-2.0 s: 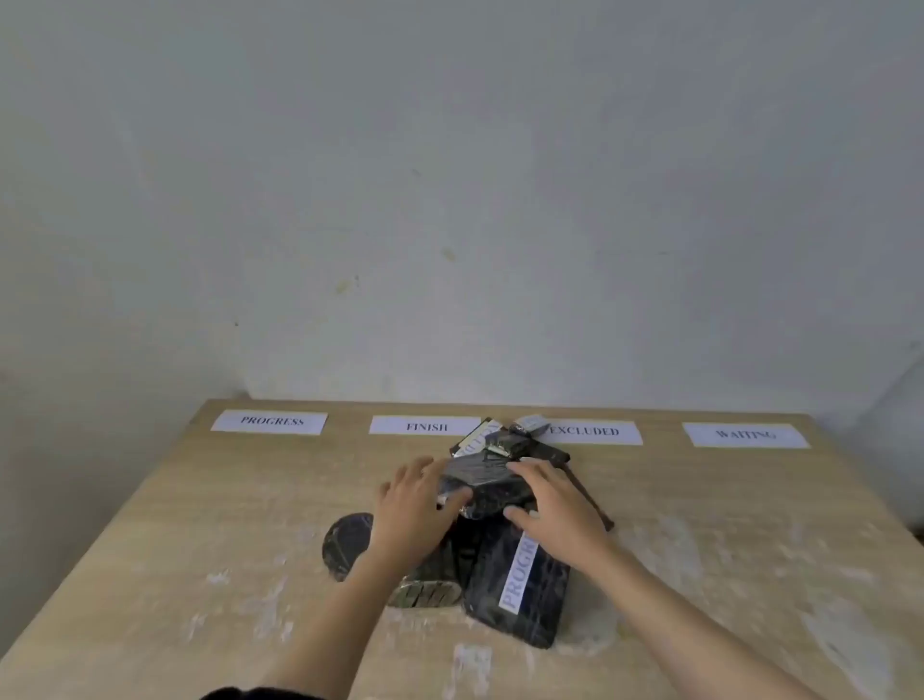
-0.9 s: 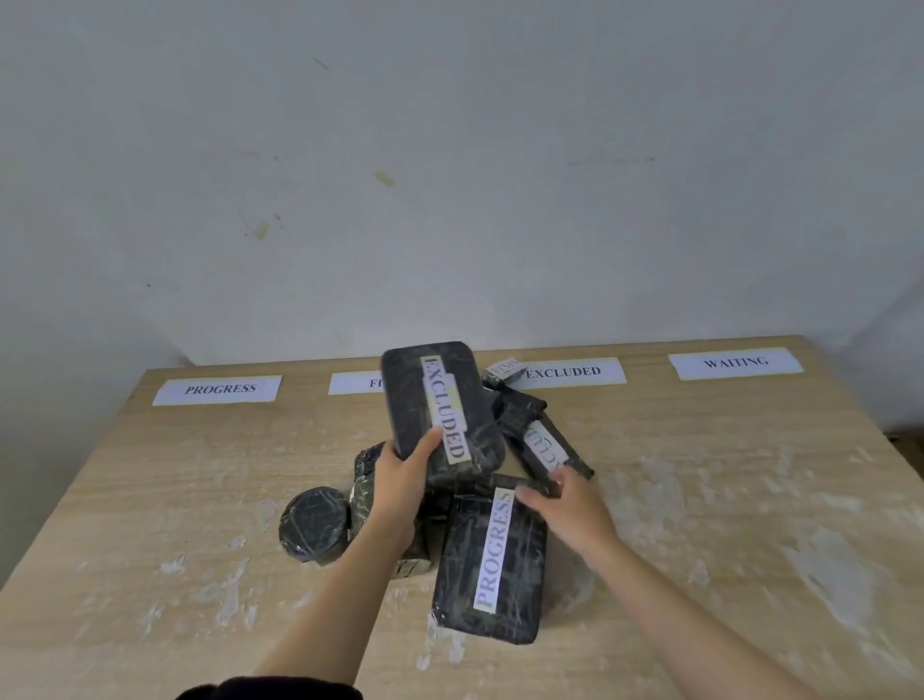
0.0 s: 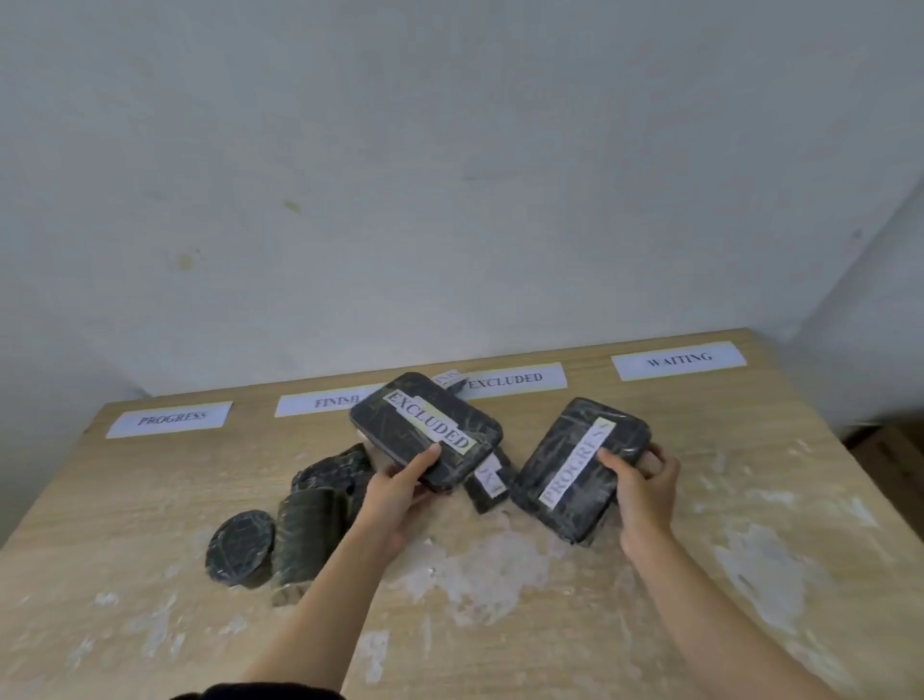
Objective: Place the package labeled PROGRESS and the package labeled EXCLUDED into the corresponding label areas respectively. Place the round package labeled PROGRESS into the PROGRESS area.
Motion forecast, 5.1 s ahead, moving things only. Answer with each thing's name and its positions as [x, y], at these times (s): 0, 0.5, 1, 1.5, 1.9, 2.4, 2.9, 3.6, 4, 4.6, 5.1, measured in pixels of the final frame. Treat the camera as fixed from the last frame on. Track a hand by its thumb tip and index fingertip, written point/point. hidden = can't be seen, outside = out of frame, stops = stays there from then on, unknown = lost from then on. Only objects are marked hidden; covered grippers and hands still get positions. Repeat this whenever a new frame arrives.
large black package labeled EXCLUDED: [426, 427] [558, 438] [560, 439] [535, 420] [504, 422] stops
rectangular black box labeled PROGRESS: [579, 468] [705, 478] [685, 484] [642, 453] [598, 422] [365, 420] [169, 471] [130, 460] stops
small round package labeled PROGRESS: [241, 548] [241, 548] [241, 548] [241, 548] [241, 548] [241, 548] [241, 548] [241, 548] [181, 512] [243, 498] [162, 527]
left hand: [439, 449]/[430, 457] [564, 449]/[558, 491] [532, 486]/[568, 445] [530, 457]/[530, 418] [480, 407]/[487, 436] [334, 443]/[317, 437] [98, 510]/[104, 509] [136, 556]/[129, 535] [162, 536]/[180, 531] [229, 504]/[232, 493] [160, 532]/[147, 549]
right hand: [597, 451]/[637, 447] [731, 468]/[775, 476] [724, 484]/[738, 482] [677, 447]/[697, 444] [631, 425]/[661, 425] [398, 432]/[434, 432] [203, 467]/[233, 457] [166, 519]/[206, 478] [159, 559]/[198, 472] [270, 512]/[316, 471] [258, 520]/[316, 467]

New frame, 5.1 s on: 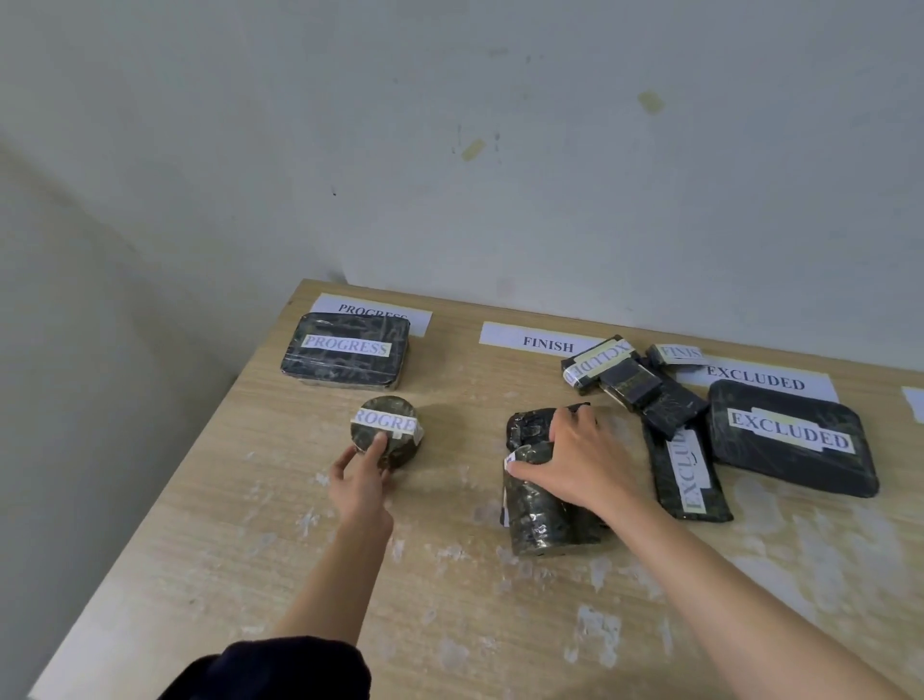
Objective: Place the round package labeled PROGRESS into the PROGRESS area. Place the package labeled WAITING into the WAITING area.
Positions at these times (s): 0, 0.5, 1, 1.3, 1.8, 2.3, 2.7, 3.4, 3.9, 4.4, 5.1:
small round package labeled PROGRESS: [385, 430] [321, 420] stops
tall dark canister labeled PROGRESS: [552, 502] [545, 505] [522, 413] [515, 411] [392, 474] [273, 495] stops
thin small package labeled FINISH: hidden hidden [502, 495] [502, 495] [498, 493] [476, 489] [458, 461] [536, 371] stops
lumpy oblong package labeled WAITING: [543, 426] [543, 426] [543, 426] [543, 426] [543, 426] [543, 426] [543, 426] [550, 433] [497, 415] [507, 439] [492, 408]
left hand: [386, 436]/[365, 446] [313, 418]/[289, 451] [473, 405]/[504, 434] [488, 416]/[470, 398] [382, 474]/[354, 459] [239, 491]/[249, 489] [253, 431]/[227, 414] [544, 449]/[540, 403] [491, 442]/[482, 415] [491, 477]/[493, 430] [507, 444]/[472, 421]
right hand: [505, 462]/[555, 419] [498, 467]/[545, 430] [499, 437]/[547, 364] [520, 394]/[553, 363] [483, 483]/[495, 456] [481, 510]/[462, 496] [465, 471]/[451, 454] [546, 367]/[544, 356] [554, 365]/[544, 365] [577, 368]/[584, 358] [592, 397]/[618, 365]

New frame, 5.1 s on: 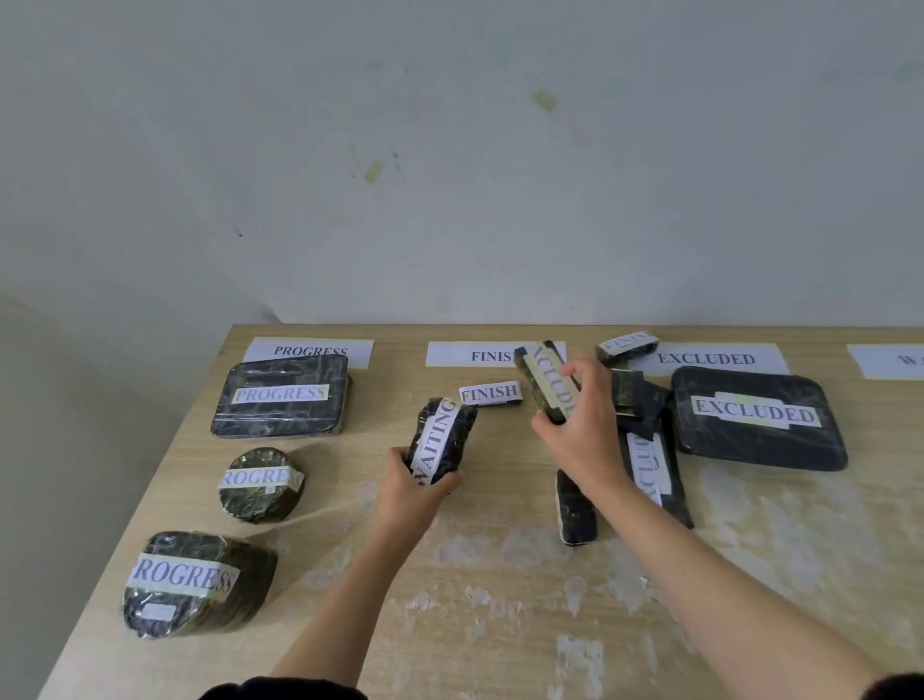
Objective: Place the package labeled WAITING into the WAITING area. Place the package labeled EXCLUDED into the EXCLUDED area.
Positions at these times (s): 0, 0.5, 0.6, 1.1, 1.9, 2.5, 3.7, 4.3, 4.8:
lumpy oblong package labeled WAITING: [439, 440] [538, 414] [574, 413] [685, 428] [906, 469] [893, 451] outside stops
small box with yellowish EXCLUDED label: [549, 380] [686, 420] [745, 428] [757, 512] [786, 489] [786, 489] [750, 483] [769, 488] [769, 488]
flat black package labeled EXCLUDED: [653, 471] [653, 471] [653, 471] [653, 471] [653, 471] [653, 471] [652, 509] [739, 566] [776, 559]
left hand: [462, 475]/[423, 456] [577, 453]/[524, 428] [616, 456]/[562, 428] [735, 470]/[667, 429] [848, 497]/[796, 424] [829, 507]/[769, 448] [687, 531]/[626, 508] [700, 561]/[672, 531] [705, 540]/[683, 501]
right hand: [540, 412]/[560, 375] [684, 442]/[712, 418] [741, 455]/[776, 430] [806, 555]/[787, 526] outside [886, 467]/outside [769, 510]/[761, 477] [771, 575]/[779, 541] [811, 578]/[861, 564]

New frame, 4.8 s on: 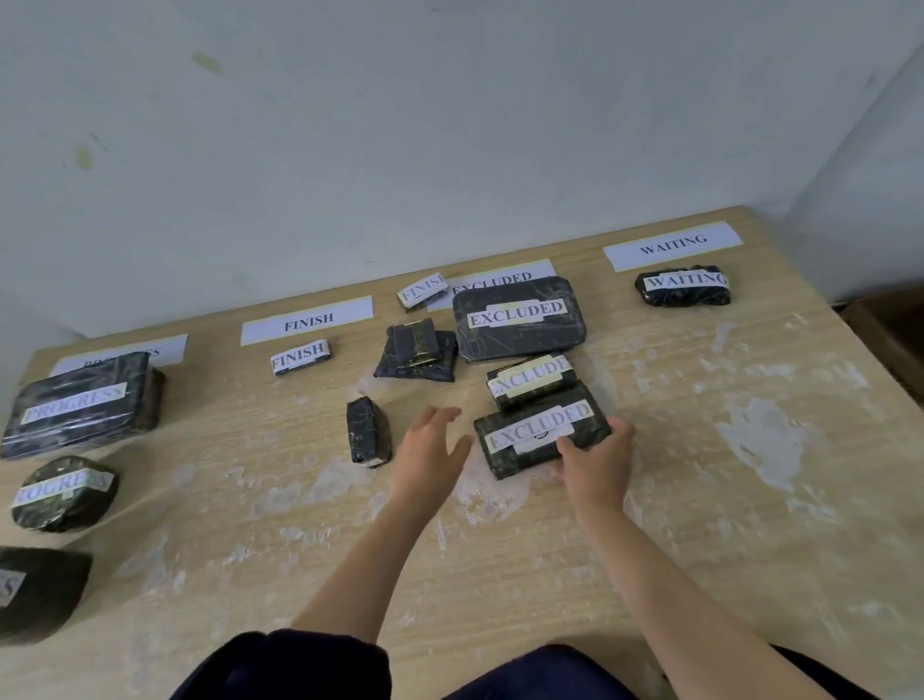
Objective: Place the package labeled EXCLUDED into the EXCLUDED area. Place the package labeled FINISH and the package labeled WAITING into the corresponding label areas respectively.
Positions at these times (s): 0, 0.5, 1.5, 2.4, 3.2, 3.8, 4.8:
small pack with wide FINISH label: [423, 292] [423, 292] [357, 328] [281, 418] [291, 404] stops
small black box labeled FINISH: [414, 342] [418, 336] [310, 394] [295, 380] [295, 371] stops
flat black pouch labeled WAITING: [423, 359] [423, 359] [423, 359] [423, 359] [410, 352] [410, 363] [574, 375]
small black block labeled WAITING: [368, 432] [368, 432] [368, 432] [368, 432] [368, 432] [358, 424] [444, 381]
left hand: [470, 429]/[458, 404] [438, 357]/[421, 316] [299, 387]/[306, 388] [263, 367]/[264, 365] [357, 483]/[326, 409] [378, 453]/[342, 413] [453, 379]/[426, 367]
right hand: [562, 438]/[599, 417] [488, 378]/[494, 364] [361, 342]/[362, 312] [287, 413]/[285, 392] [384, 364]/[392, 358] [394, 386]/[412, 347] [580, 365]/[575, 355]

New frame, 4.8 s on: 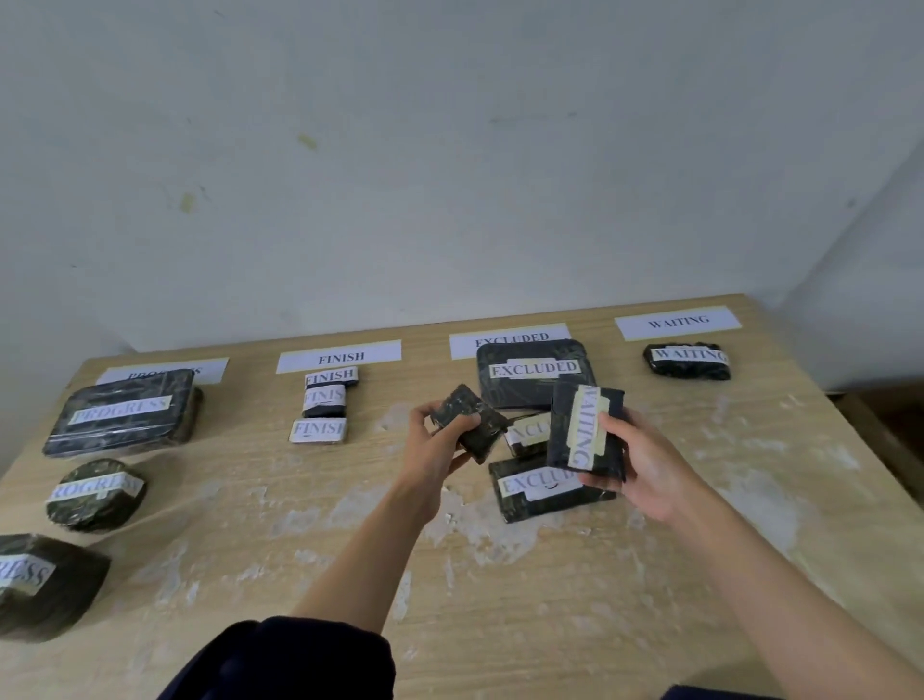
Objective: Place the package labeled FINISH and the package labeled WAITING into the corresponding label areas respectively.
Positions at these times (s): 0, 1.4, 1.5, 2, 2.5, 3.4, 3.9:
flat black pouch labeled WAITING: [586, 429] [701, 403] [709, 398] stops
small black block labeled WAITING: [469, 421] [640, 381] [643, 375] [632, 398] [535, 445] [676, 471] [716, 436]
left hand: [478, 420]/[453, 407] [645, 381]/[625, 364] [651, 385]/[634, 360] [635, 420]/[634, 386] [539, 469]/[520, 415] [573, 502]/[545, 452] [571, 493]/[559, 443]
right hand: [593, 418]/[588, 409] [677, 404]/[695, 395] [692, 387]/[696, 388] [660, 385]/[635, 403] [555, 456]/[562, 447] [646, 486]/[663, 457] [677, 443]/[708, 420]

